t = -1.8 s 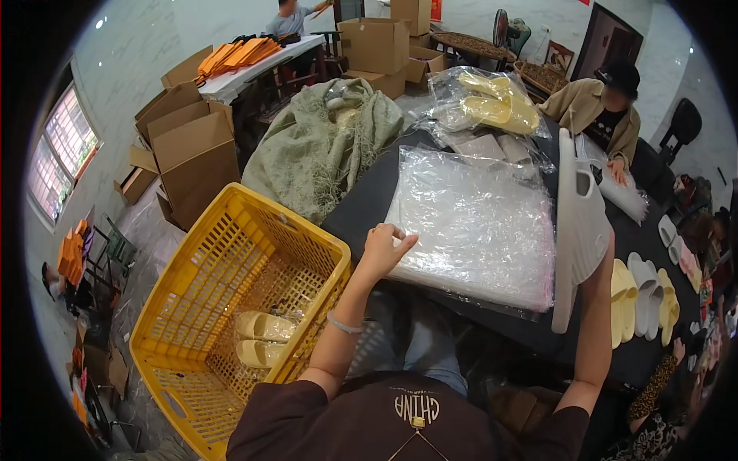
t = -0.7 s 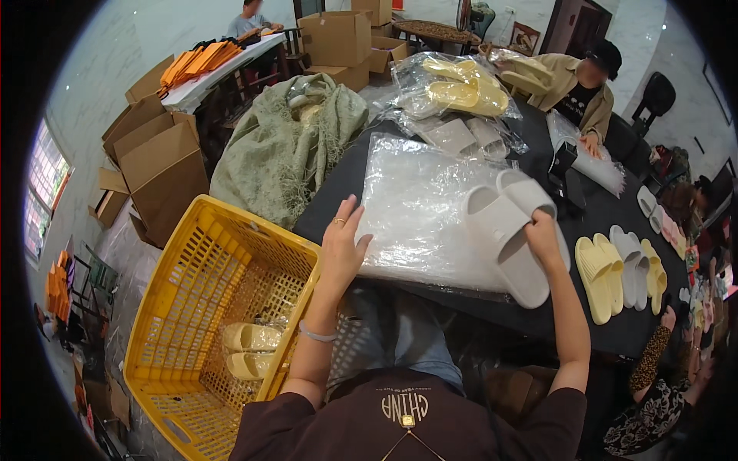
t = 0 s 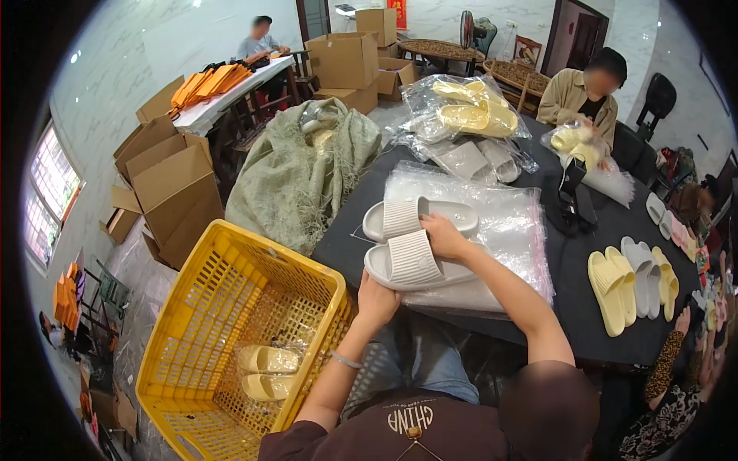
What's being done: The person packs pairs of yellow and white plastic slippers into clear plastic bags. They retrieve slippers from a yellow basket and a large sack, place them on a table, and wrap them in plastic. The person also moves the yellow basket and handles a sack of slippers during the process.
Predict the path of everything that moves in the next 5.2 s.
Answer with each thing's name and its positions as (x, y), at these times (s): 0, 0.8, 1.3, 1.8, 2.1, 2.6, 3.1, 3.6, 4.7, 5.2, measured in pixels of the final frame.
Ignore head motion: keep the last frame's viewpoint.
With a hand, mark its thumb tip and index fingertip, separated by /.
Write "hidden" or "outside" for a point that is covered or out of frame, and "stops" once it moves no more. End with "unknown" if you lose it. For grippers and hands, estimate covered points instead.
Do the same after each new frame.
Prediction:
pair of light gray slippers: (420, 243) (500, 199) (438, 236) (511, 244) (548, 238) (577, 315) (588, 293) (596, 280) stops
stack of clear plastic bags: (473, 236) (473, 236) (473, 236) (473, 236) (473, 236) (473, 236) (473, 236) (473, 236) (480, 248) (484, 253)
left hand: (404, 281)/(401, 259) (405, 272)/(397, 253) (403, 235)/(396, 217) (406, 228)/(398, 208) (407, 227)/(398, 207) unknown
right hand: (416, 241)/(408, 226) (503, 186)/(507, 184) (433, 224)/(440, 221) (512, 227)/(520, 230) (549, 220)/(555, 223) (591, 304)/(587, 298) (594, 286)/(596, 280) (599, 277)/(609, 273) (526, 235)/(525, 253) (530, 241)/(528, 251)

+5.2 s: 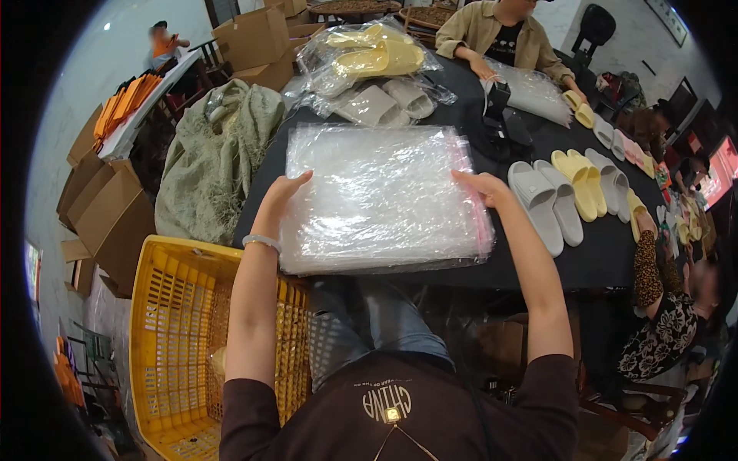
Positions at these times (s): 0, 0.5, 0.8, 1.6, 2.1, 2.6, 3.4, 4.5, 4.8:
stack of clear plastic bags: (386, 198) (372, 175) (370, 144) (377, 178) (375, 191) (375, 185) (368, 191) stops
left hand: (313, 172)/(294, 192) (290, 168)/(294, 181) (266, 162)/(278, 149) (273, 144)/(283, 142) (307, 186)/(299, 187) (293, 166)/(271, 169) (328, 157)/(312, 143) (327, 159)/(311, 145) unknown
right hand: (453, 174)/(455, 185) (451, 166)/(452, 161) (479, 156)/(476, 148) (486, 169)/(482, 160) (444, 184)/(443, 185) (460, 154)/(472, 144) (394, 147)/(403, 137) stops

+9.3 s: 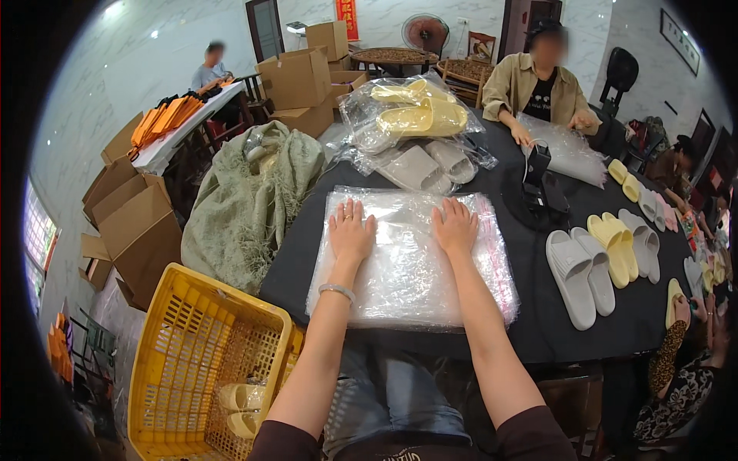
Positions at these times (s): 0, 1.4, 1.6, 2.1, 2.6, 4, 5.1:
right hand: (436, 212)/(447, 202) (436, 212)/(448, 200) (436, 212)/(447, 201) (437, 212)/(448, 201) (435, 213)/(446, 201) (486, 201)/(526, 193) (440, 223)/(443, 225)

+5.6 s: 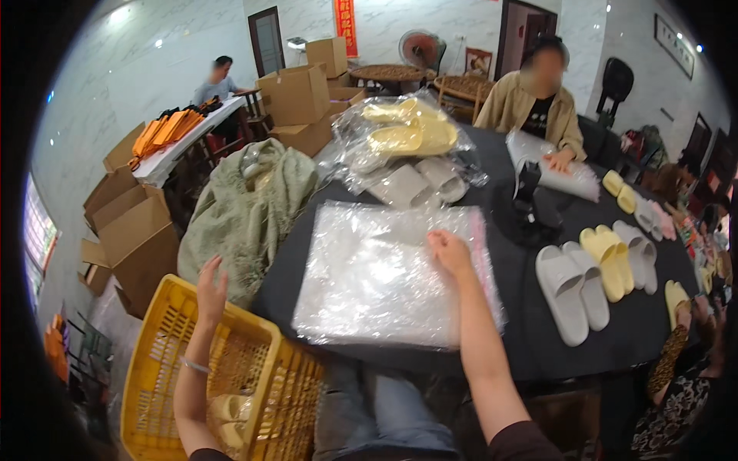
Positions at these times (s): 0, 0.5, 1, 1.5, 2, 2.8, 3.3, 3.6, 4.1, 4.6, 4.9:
pair of yellow slippers: (233, 420) (233, 420) (238, 418) (238, 421) (234, 422) (126, 369) (346, 232) (396, 259) (397, 259) (391, 266) (383, 269)
clear plastic bag: (236, 416) (236, 416) (240, 414) (239, 417) (234, 416) (133, 387) (370, 222) (401, 265) (399, 266) (395, 269) (383, 273)
left hand: (226, 276)/(221, 262) (230, 392)/(232, 396) (240, 411)/(236, 413) (239, 418)/(238, 419) (236, 412)/(228, 409) (101, 348)/(82, 324) (294, 202)/(302, 214) (350, 233)/(330, 228) (340, 292)/(324, 295) (323, 293)/(318, 294) (316, 296)/(314, 301)
right hand: (431, 238)/(431, 236) (435, 236)/(433, 236) (438, 237)/(434, 237) (442, 237)/(438, 238) (439, 237)/(436, 239) (432, 238)/(430, 238) (450, 222)/(448, 218) (506, 206)/(491, 200) (470, 220)/(477, 222) (486, 215)/(467, 221) (410, 276)/(396, 248)

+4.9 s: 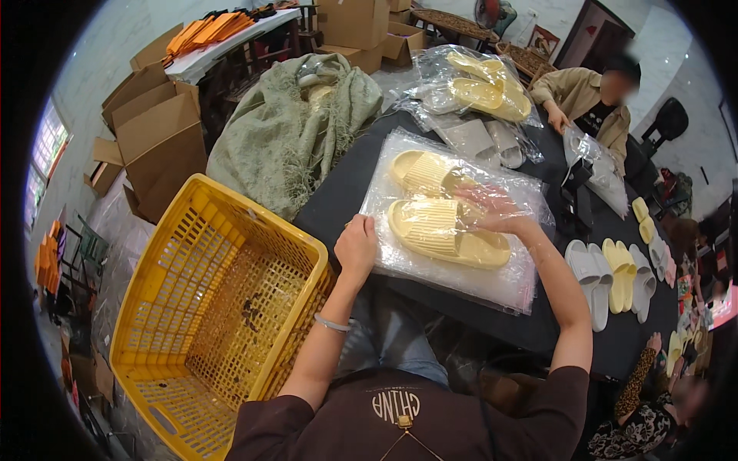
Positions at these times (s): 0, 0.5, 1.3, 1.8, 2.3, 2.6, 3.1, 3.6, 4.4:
pair of yellow slippers: (447, 211) (525, 218) (383, 193) (452, 245) (556, 230) (599, 236) (536, 254) (434, 213) (457, 210)
clear plastic bag: (455, 216) (454, 215) (471, 220) stops
left hand: (372, 219)/(366, 224) (374, 216)/(368, 221) (385, 216)/(389, 195) (399, 217)/(394, 192) (406, 216)/(398, 190) (401, 216)/(393, 191) (404, 215)/(395, 191) (401, 225)/(401, 200) (415, 190)/(413, 162)
right hand: (467, 225)/(460, 195) (533, 219)/(525, 207) (408, 162)/(400, 153) (454, 240)/(456, 229) (555, 216)/(555, 206) (599, 225)/(596, 218) (535, 236)/(524, 232) (434, 201)/(433, 192) (455, 204)/(456, 195)

